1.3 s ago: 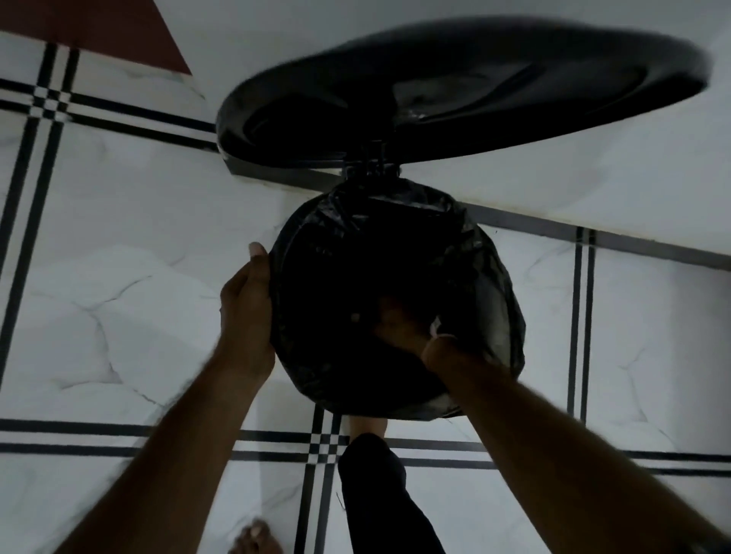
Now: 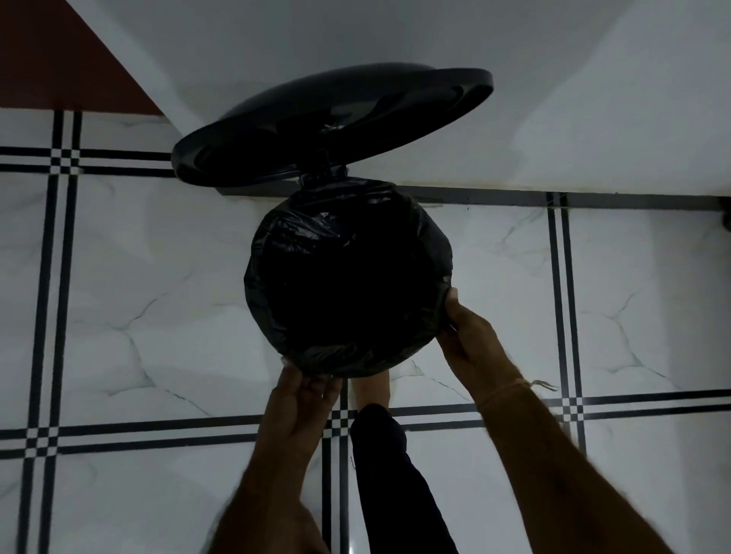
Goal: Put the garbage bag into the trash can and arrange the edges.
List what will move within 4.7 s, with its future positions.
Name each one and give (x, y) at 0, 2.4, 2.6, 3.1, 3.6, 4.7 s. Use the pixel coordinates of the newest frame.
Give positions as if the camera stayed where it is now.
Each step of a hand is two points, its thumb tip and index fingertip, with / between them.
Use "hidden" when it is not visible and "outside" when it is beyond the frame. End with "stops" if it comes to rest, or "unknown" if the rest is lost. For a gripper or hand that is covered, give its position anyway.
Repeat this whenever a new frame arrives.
left hand: (296, 354)/(310, 347) (256, 301)/(267, 298) (256, 302)/(255, 304) (258, 300)/(257, 308) (265, 320)/(262, 312) (259, 236)/(268, 233)
right hand: (450, 295)/(430, 294) (455, 258)/(437, 273) (463, 257)/(438, 281) (453, 262)/(450, 267) (446, 251)/(454, 257) (423, 216)/(416, 224)

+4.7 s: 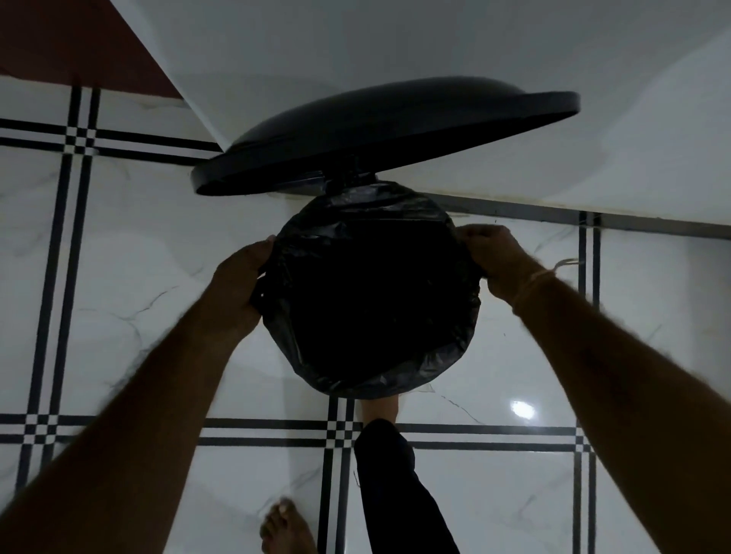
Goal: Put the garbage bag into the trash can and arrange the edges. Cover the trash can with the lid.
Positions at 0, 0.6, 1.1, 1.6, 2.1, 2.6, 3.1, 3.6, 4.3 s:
black garbage bag: (370, 289) (372, 290) (369, 289) (373, 289) (373, 289) (371, 290) (373, 292) (375, 292) (382, 377)
black trash can lid: (385, 135) (385, 135) (385, 135) (385, 135) (385, 135) (385, 135) (385, 135) (385, 135) (381, 266)
left hand: (279, 245)/(288, 240) (296, 196)/(316, 225) (277, 282)/(295, 286) (271, 274)/(284, 274) (273, 297)/(280, 285) (276, 296)/(281, 287) (257, 274)/(288, 287) (242, 268)/(283, 287) (286, 309)/(270, 269)
right hand: (454, 233)/(446, 242) (420, 174)/(420, 215) (463, 246)/(445, 269) (462, 235)/(465, 245) (461, 246)/(473, 248) (460, 237)/(452, 262) (452, 235)/(455, 226) (477, 218)/(463, 244) (485, 251)/(484, 219)

